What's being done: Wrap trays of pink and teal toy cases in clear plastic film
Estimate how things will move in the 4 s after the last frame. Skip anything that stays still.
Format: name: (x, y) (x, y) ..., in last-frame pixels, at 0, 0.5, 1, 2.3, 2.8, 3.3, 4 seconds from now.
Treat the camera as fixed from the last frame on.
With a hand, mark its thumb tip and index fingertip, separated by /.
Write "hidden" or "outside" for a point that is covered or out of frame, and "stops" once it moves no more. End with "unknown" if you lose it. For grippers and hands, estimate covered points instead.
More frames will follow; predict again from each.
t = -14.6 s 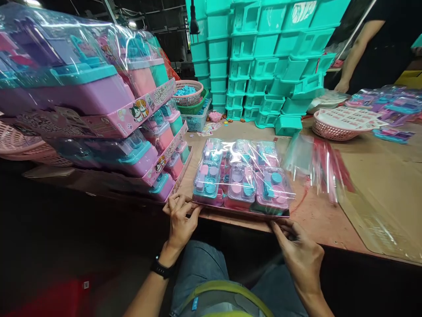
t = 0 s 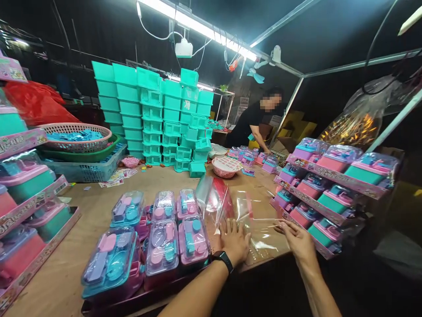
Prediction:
clear plastic film bag with red strip: (260, 231) (271, 263) outside outside (252, 306) (244, 309) (240, 315)
left hand: (250, 233)/(241, 222) (246, 227)/(239, 215) (267, 268)/(281, 260) (227, 257)/(226, 268) (225, 253)/(228, 269) (226, 266)/(234, 281) (236, 276)/(244, 288)

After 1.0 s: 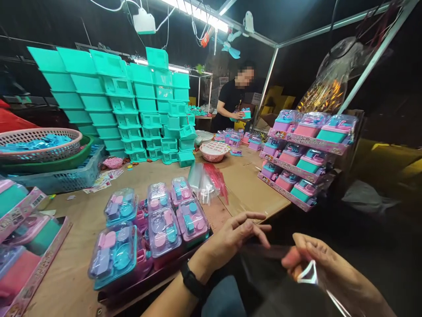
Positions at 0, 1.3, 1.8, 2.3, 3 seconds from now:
clear plastic film bag with red strip: (284, 277) (247, 266) (245, 256) (239, 258) (236, 264)
left hand: (254, 224)/(266, 217) (220, 224)/(221, 233) (219, 222)/(223, 234) (221, 232)/(229, 241) (231, 237)/(238, 245)

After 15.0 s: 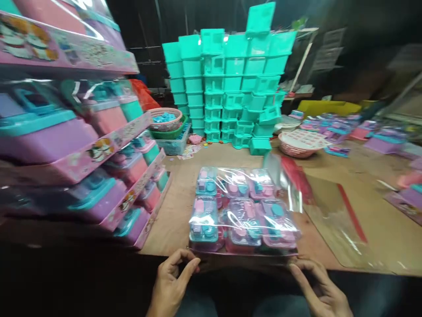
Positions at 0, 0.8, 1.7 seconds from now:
clear plastic film bag with red strip: (244, 216) (251, 220) (249, 223)
left hand: (200, 256)/(197, 267) (204, 262)/(201, 280) (197, 257)/(204, 258)
right hand: (292, 271)/(292, 270) (241, 286)/(233, 281) (210, 273)/(209, 278)

